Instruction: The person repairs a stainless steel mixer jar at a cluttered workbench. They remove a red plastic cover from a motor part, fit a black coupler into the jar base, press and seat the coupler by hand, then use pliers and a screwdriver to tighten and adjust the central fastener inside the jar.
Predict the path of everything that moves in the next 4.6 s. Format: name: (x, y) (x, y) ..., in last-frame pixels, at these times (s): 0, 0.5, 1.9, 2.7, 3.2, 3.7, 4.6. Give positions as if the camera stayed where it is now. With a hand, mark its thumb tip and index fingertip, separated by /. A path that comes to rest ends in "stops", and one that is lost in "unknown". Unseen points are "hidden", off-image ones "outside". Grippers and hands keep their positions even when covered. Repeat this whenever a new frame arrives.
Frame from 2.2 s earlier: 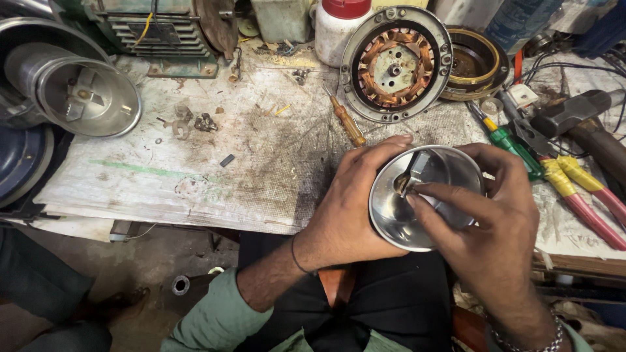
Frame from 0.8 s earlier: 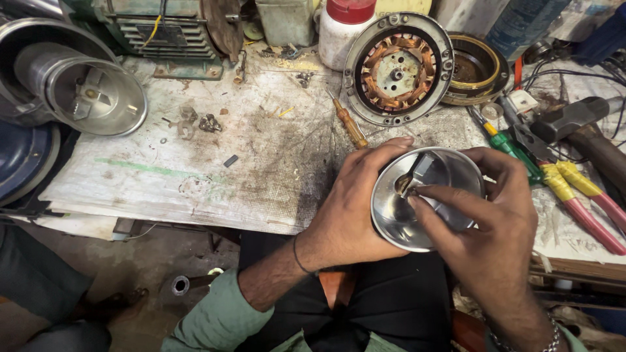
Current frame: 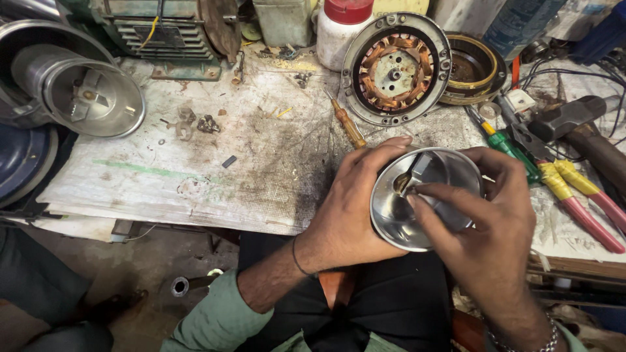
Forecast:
stainless steel mixer jar with black base: (426, 198) (420, 190) (389, 208) (399, 209) (391, 212) (378, 209) (374, 202)
left hand: (419, 243)/(402, 145) (418, 241)/(385, 136) (372, 201)/(403, 174) (396, 251)/(394, 166) (386, 258)/(398, 190) (394, 246)/(403, 197) (379, 233)/(388, 187)
right hand: (416, 208)/(429, 186) (431, 200)/(449, 162) (434, 261)/(432, 183) (446, 218)/(449, 189) (441, 229)/(436, 182) (421, 222)/(421, 184) (414, 209)/(420, 184)

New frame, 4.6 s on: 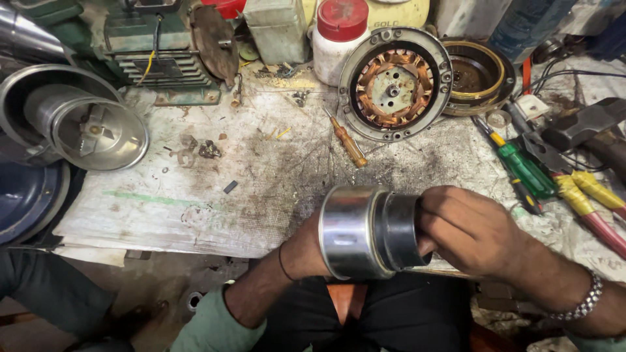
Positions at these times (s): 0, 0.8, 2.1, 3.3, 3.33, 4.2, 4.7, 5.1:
stainless steel mixer jar with black base: (375, 233) (375, 243) (363, 230) (364, 243) (364, 243) (367, 241) (371, 238) (371, 227)
left hand: (381, 266)/(388, 218) (401, 273)/(393, 235) (364, 261)/(361, 194) (356, 302)/(381, 229) (358, 301)/(381, 230) (374, 287)/(389, 206) (388, 273)/(387, 212) (387, 266)/(381, 194)
right hand: (418, 239)/(422, 214) (417, 251)/(421, 223) (368, 279)/(411, 226) (365, 298)/(394, 213) (365, 298)/(395, 214) (372, 272)/(403, 204) (384, 251)/(412, 218) (404, 228)/(428, 199)

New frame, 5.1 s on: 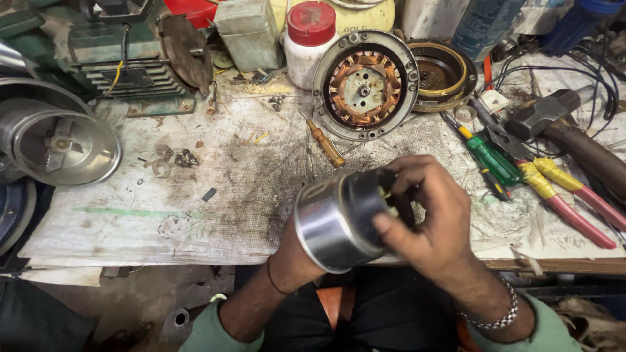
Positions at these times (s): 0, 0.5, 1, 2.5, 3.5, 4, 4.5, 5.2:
stainless steel mixer jar with black base: (352, 220) (407, 197) (385, 199) (373, 197) stops
small flat steel mixer blade: hidden (388, 213) (370, 209) hidden hidden hidden hidden hidden
left hand: (370, 257)/(360, 187) (353, 229)/(356, 169) (358, 240)/(349, 159) (376, 242)/(344, 154) (374, 241)/(345, 158) stops
right hand: (383, 216)/(405, 188) (392, 157)/(384, 144) (413, 184)/(423, 171) (386, 210)/(390, 190) (393, 215)/(395, 196) (388, 212)/(391, 193) (387, 214)/(399, 197) (383, 205)/(393, 196)

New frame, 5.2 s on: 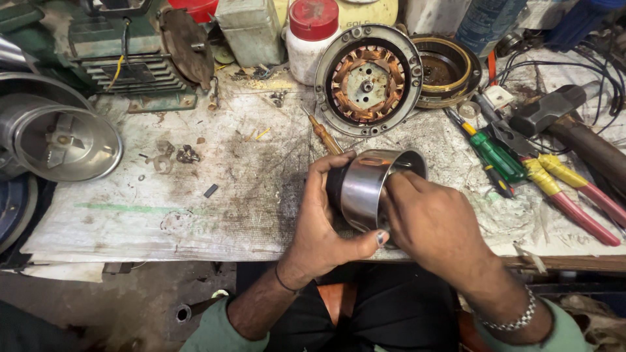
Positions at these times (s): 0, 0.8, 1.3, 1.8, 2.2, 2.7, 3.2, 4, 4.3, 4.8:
stainless steel mixer jar with black base: (379, 194) (379, 193) (375, 190) (379, 195) (383, 201) (381, 189) (393, 209) (399, 213) (397, 211) (391, 205)
small flat steel mixer blade: hidden hidden (391, 191) hidden hidden hidden (461, 159) stops
left hand: (381, 235)/(349, 155) (376, 229)/(346, 157) (372, 224)/(341, 157) (380, 230)/(347, 156) (386, 241)/(354, 160) (350, 209)/(336, 156) (373, 241)/(353, 161) (405, 283)/(374, 159) (408, 280)/(374, 165) (386, 238)/(360, 156)
right hand: (387, 201)/(396, 192) (379, 207)/(386, 180) (394, 200)/(399, 177) (385, 214)/(394, 191) (390, 225)/(397, 208) (448, 164)/(457, 145) (397, 213)/(394, 160) (401, 213)/(398, 164) (396, 213)/(399, 169) (400, 204)/(430, 162)

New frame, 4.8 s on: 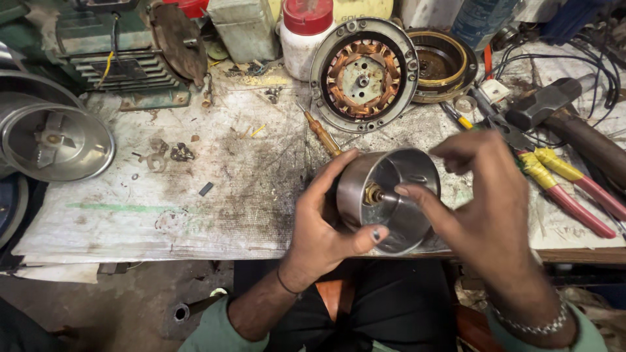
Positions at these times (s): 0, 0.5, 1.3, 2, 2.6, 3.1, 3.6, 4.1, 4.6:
stainless steel mixer jar with black base: (387, 200) (385, 201) (379, 193) (370, 182) (381, 199) (385, 199) (385, 200) stops
small dark washer: (375, 194) (377, 196) (433, 182) (444, 173) stops
left hand: (383, 233)/(356, 151) (388, 245)/(355, 156) (381, 230)/(346, 152) (340, 202)/(324, 149) (393, 255)/(348, 163) (401, 260)/(354, 170) (397, 255)/(354, 168) (395, 252)/(358, 167) (405, 255)/(369, 172)
right hand: (397, 199)/(426, 156) (384, 214)/(387, 187) (435, 193)/(441, 173) (460, 171)/(457, 154) (384, 212)/(388, 189) (388, 215)/(402, 196) (385, 219)/(394, 197) (393, 230)/(401, 214) (398, 241)/(391, 197)

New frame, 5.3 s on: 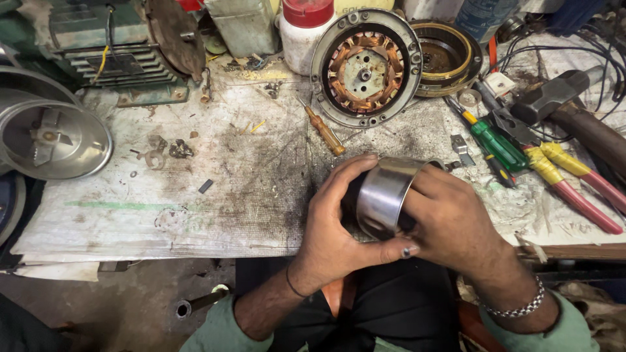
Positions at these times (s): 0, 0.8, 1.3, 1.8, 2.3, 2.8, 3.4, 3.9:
left hand: (411, 251)/(374, 164) (383, 225)/(356, 151) (381, 234)/(351, 149) (387, 240)/(353, 150) (386, 242)/(355, 150) (387, 244)/(355, 152) (386, 243)/(354, 152) (384, 239)/(352, 149)
right hand: (397, 228)/(387, 186) (390, 205)/(396, 179) (389, 205)/(392, 183) (398, 205)/(400, 188) (398, 208)/(409, 190) (397, 208)/(410, 190) (399, 206)/(409, 190) (394, 206)/(402, 182)

